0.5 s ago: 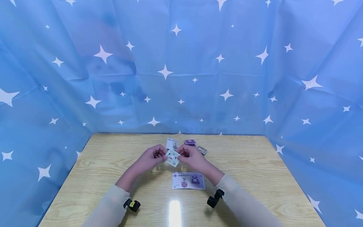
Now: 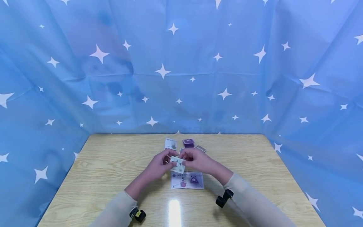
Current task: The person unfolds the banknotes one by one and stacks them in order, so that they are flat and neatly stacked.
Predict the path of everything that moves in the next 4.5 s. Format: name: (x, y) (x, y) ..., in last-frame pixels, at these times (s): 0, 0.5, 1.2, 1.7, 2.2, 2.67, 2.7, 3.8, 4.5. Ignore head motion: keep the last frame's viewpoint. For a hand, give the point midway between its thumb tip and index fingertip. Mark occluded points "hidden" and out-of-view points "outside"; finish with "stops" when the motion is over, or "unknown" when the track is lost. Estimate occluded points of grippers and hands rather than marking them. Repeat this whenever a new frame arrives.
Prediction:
pale green banknote: (178, 165) (180, 164) (181, 165) (183, 165) (185, 164) (187, 165) (187, 165) (185, 169) (187, 176)
left hand: (182, 160) (183, 160) (185, 161) (187, 162) (185, 163) (184, 165) (184, 165) (183, 164) (184, 171)
right hand: (185, 163) (189, 160) (191, 162) (193, 161) (196, 159) (198, 159) (198, 160) (202, 164) (204, 172)

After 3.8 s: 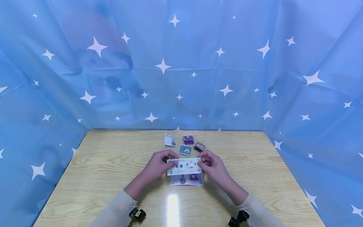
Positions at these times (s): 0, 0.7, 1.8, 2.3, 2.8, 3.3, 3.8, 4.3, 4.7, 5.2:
pale green banknote: (185, 166) (188, 174) (187, 177) stops
left hand: (183, 161) (184, 168) (183, 172) (182, 173) (182, 173) (182, 168) (174, 151) (171, 141) (173, 134) (174, 138)
right hand: (202, 162) (204, 169) (202, 173) (203, 175) (202, 174) (200, 170) (191, 157) (182, 141) (179, 134) (177, 139)

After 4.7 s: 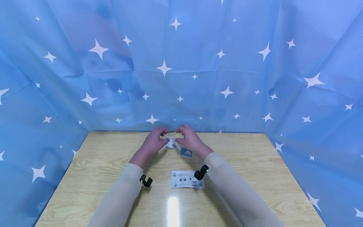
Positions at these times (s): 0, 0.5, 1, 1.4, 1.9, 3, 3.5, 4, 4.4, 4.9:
off-white banknote: (171, 143) (170, 143) (170, 143) (171, 143) (171, 144) (177, 156) (182, 165) (185, 171) stops
left hand: (173, 136) (174, 139) (174, 143) (174, 143) (173, 142) (179, 151) (184, 160) (186, 166) stops
right hand: (180, 136) (177, 141) (177, 143) (177, 143) (178, 139) (186, 150) (192, 158) (193, 163) stops

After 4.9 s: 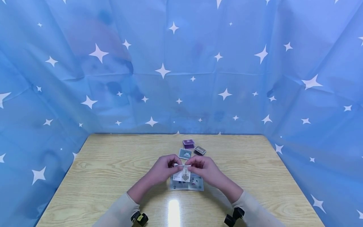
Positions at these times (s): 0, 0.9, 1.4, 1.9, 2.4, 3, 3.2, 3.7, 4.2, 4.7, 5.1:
off-white banknote: (182, 173) (181, 171) (182, 171) (185, 172) (189, 176) (188, 181) stops
left hand: (186, 168) (186, 165) (185, 164) (184, 165) (185, 169) (184, 174) (184, 175) (182, 175) stops
right hand: (191, 167) (193, 166) (193, 166) (195, 166) (198, 168) (197, 175) (196, 174) stops

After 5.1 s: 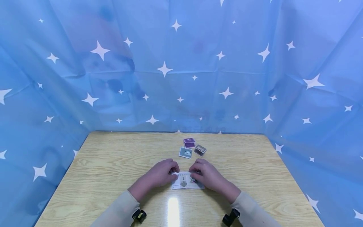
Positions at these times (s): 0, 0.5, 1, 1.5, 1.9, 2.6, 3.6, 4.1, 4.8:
purple banknote: (189, 143) (189, 143) (189, 143) (189, 143) (189, 143) (189, 143) (189, 140) (188, 152) (188, 165)
left hand: (182, 176) (184, 167) (186, 143) (189, 136) (190, 140) (192, 142) (191, 137) (191, 149) (189, 163)
right hand: (194, 174) (197, 165) (198, 141) (196, 136) (195, 139) (195, 141) (195, 136) (196, 148) (198, 163)

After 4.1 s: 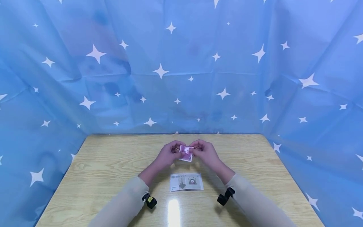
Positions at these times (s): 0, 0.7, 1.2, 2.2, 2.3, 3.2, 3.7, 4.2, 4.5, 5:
purple banknote: (186, 153) (186, 166) (187, 173) (185, 173) (185, 174) (184, 174) (184, 174) (184, 174) stops
left hand: (189, 150) (187, 165) (188, 170) (188, 169) stops
right hand: (194, 149) (196, 163) (195, 165) (193, 168) (193, 168) (191, 170) (191, 170) (192, 170) (193, 169) (196, 168)

